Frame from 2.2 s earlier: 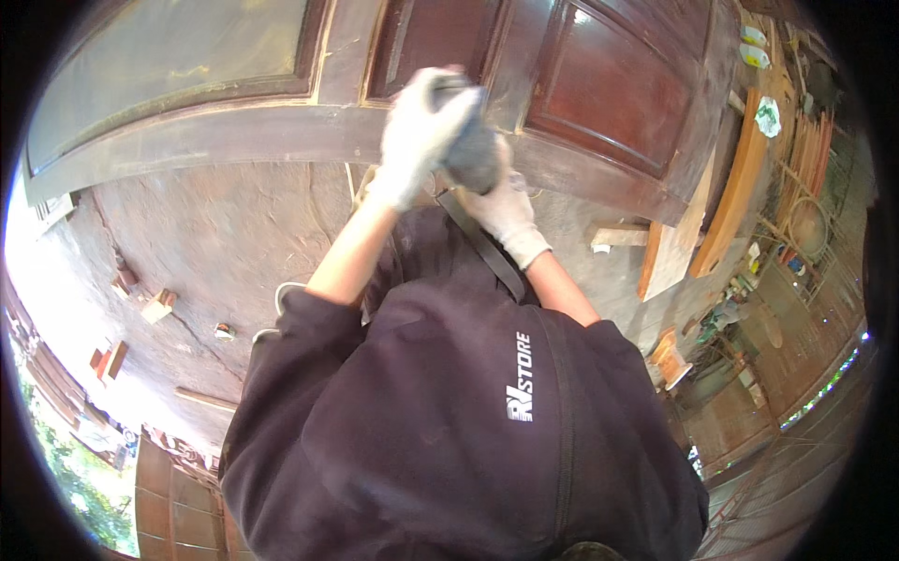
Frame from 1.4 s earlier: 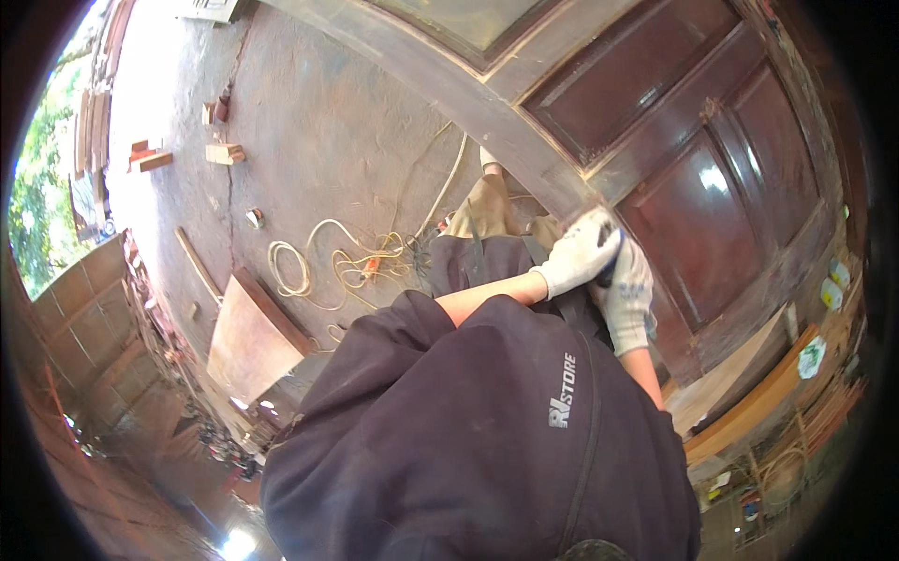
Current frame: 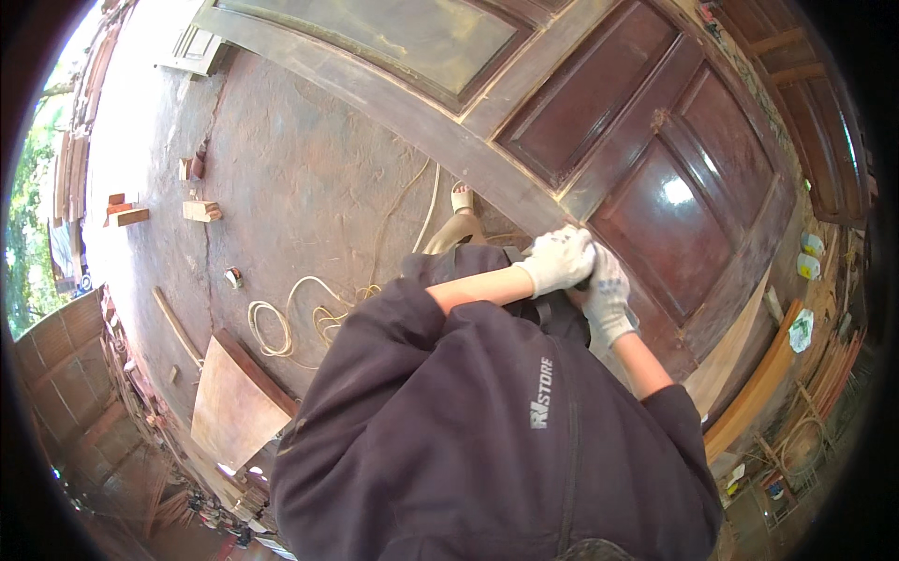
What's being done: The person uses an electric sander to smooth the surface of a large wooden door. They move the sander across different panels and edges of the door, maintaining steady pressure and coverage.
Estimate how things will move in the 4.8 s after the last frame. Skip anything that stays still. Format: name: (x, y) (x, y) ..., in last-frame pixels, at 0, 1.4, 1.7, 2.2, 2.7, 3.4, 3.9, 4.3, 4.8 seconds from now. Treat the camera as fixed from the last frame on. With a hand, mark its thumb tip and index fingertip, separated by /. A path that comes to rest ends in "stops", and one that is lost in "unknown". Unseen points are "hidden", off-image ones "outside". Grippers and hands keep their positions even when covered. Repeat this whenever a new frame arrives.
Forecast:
dark grey electric sander: (579, 273) (547, 229) (435, 141) (555, 231) (670, 324) (565, 241) (622, 305) (676, 348) (620, 288)
left hand: (588, 246)/(580, 241) (531, 175)/(529, 178) (388, 91)/(398, 104) (525, 166)/(531, 175) (622, 316)/(636, 289) (545, 248)/(573, 209) (605, 291)/(635, 276) (665, 348)/(689, 334) (589, 270)/(608, 252)
right hand: (566, 284)/(593, 241) (505, 223)/(536, 187) (403, 126)/(411, 109) (530, 224)/(561, 197) (678, 302)/(696, 305) (597, 227)/(612, 238) (654, 309)/(652, 312) (700, 354)/(696, 351) (648, 291)/(643, 293)

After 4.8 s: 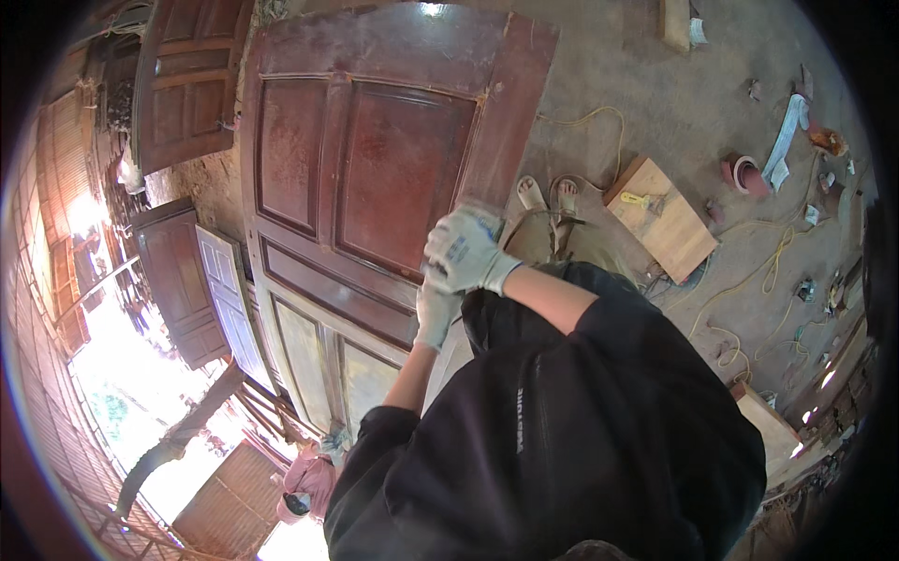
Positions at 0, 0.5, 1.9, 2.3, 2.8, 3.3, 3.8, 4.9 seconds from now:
dark grey electric sander: (461, 252) (507, 66) (486, 73) (505, 52) (493, 249) (556, 96) (487, 273) (545, 79)
left hand: (464, 282)/(444, 262) (502, 83)/(480, 56) (506, 90)/(468, 76) (521, 61)/(481, 47) (509, 267)/(484, 262) (559, 96)/(527, 79) (497, 282)/(467, 262) (545, 82)/(519, 76)
right hand: (428, 271)/(439, 258) (498, 23)/(496, 17) (473, 38)/(463, 40) (492, 10)/(479, 11) (503, 260)/(475, 246) (584, 84)/(528, 75) (499, 283)/(460, 272) (572, 76)/(514, 66)

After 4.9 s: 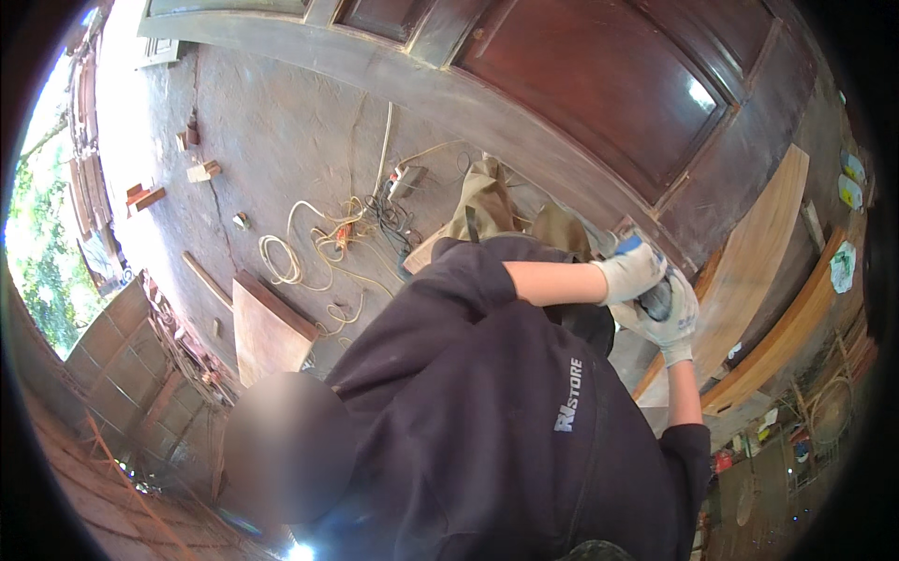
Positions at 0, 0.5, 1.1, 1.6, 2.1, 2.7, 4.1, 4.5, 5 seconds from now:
dark grey electric sander: (646, 280) (425, 99) (548, 173) (581, 223) (361, 69) (503, 140) (384, 68) (501, 164) (411, 97)
left hand: (643, 275)/(656, 255) (415, 105)/(430, 70) (546, 167)/(551, 154) (576, 209)/(579, 201) (353, 78)/(351, 65) (501, 128)/(496, 123) (372, 55)/(373, 51) (499, 150)/(497, 145) (415, 81)/(415, 81)
right hand: (639, 302)/(669, 274) (426, 116)/(422, 65) (553, 204)/(570, 152) (595, 244)/(593, 200) (362, 85)/(342, 51) (509, 167)/(511, 110) (375, 86)/(362, 37) (504, 197)/(509, 139) (418, 122)/(409, 66)

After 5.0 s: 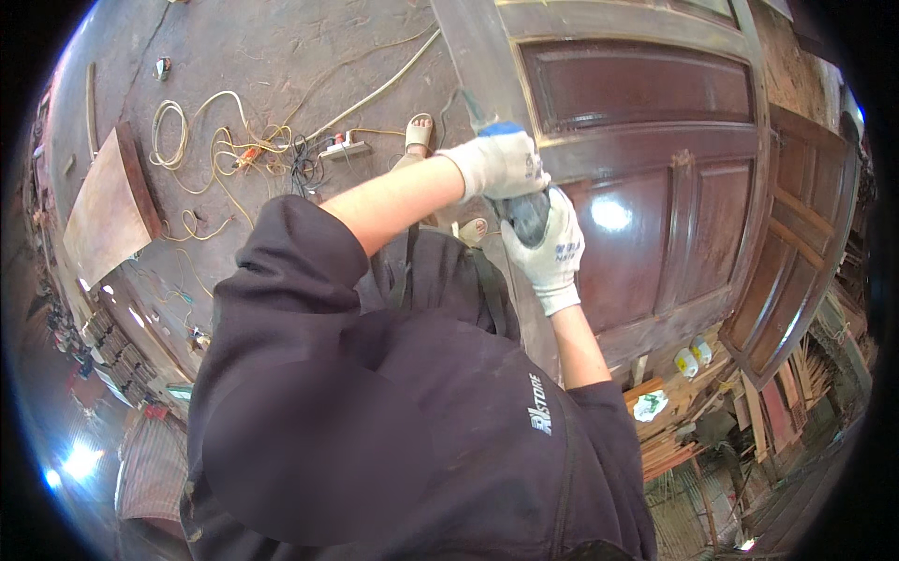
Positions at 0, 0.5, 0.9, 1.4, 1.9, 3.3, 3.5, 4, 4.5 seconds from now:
dark grey electric sander: (517, 196) (475, 17) (528, 146) (537, 324) (509, 165) (534, 303) (523, 228) (489, 4) (485, 145)
left hand: (529, 184)/(524, 177) outside (536, 126)/(541, 122) (540, 313)/(545, 308) (506, 148)/(510, 143) (540, 294)/(547, 285) (524, 214)/(549, 196) outside (493, 127)/(509, 118)
right hand: (507, 224)/(549, 186) outside (515, 169)/(563, 137) (522, 342)/(559, 324) (503, 193)/(538, 147) (527, 317)/(563, 300) (521, 249)/(554, 211) (479, 15)/outside (481, 169)/(519, 129)

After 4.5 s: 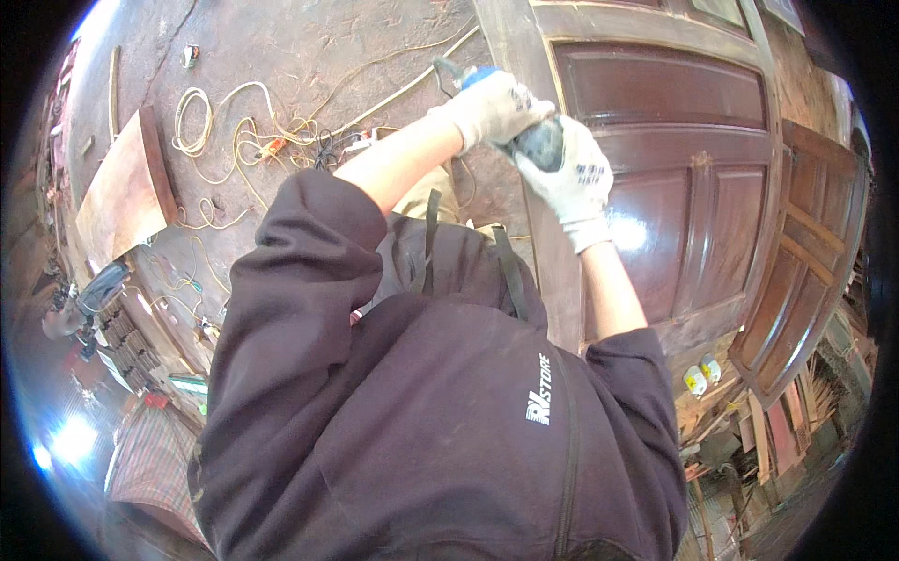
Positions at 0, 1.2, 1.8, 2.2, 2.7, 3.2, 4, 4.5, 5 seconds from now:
dark grey electric sander: (523, 133) (518, 13) (551, 248) (573, 231) (562, 170) (578, 136) (564, 136) (583, 148) (581, 132)
left hand: (530, 118)/(544, 112) outside (555, 234)/(562, 226) (579, 217)/(581, 209) (566, 156)/(570, 152) (584, 123)/(590, 122) (589, 101)/(555, 83) (607, 120)/(563, 104) (604, 102)/(559, 90)
right hand: (519, 153)/(557, 118) (517, 5)/outside (538, 269)/(583, 241) (559, 249)/(604, 228) (548, 196)/(601, 168) (565, 160)/(616, 141) (538, 181)/(597, 154) (575, 188)/(615, 152) (571, 175)/(614, 141)

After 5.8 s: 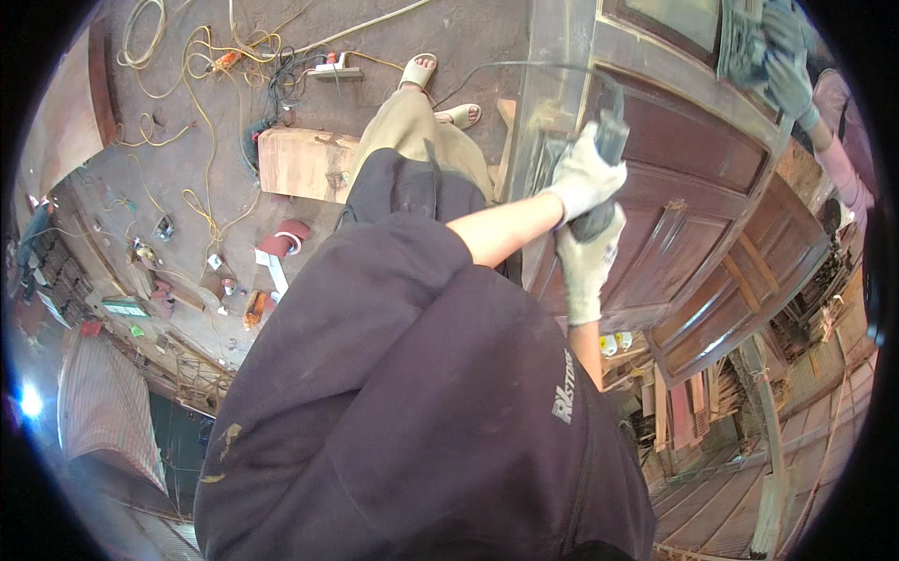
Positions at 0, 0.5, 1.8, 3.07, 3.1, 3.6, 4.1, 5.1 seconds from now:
dark grey electric sander: (584, 180) (611, 139) (574, 24) (568, 149) (571, 144) (574, 139) (588, 81) (533, 207)
left hand: (624, 167)/(585, 127) (650, 128)/(616, 89) outside (606, 127)/(571, 89) (609, 120)/(575, 83) (611, 115)/(570, 78) (632, 51)/(603, 24) (561, 189)/(543, 147)
right hand: (558, 217)/(607, 200) (585, 174)/(635, 158) outside (530, 198)/(595, 173) (532, 192)/(596, 168) (534, 185)/(599, 163) (551, 118)/(617, 93) (502, 244)/(557, 223)

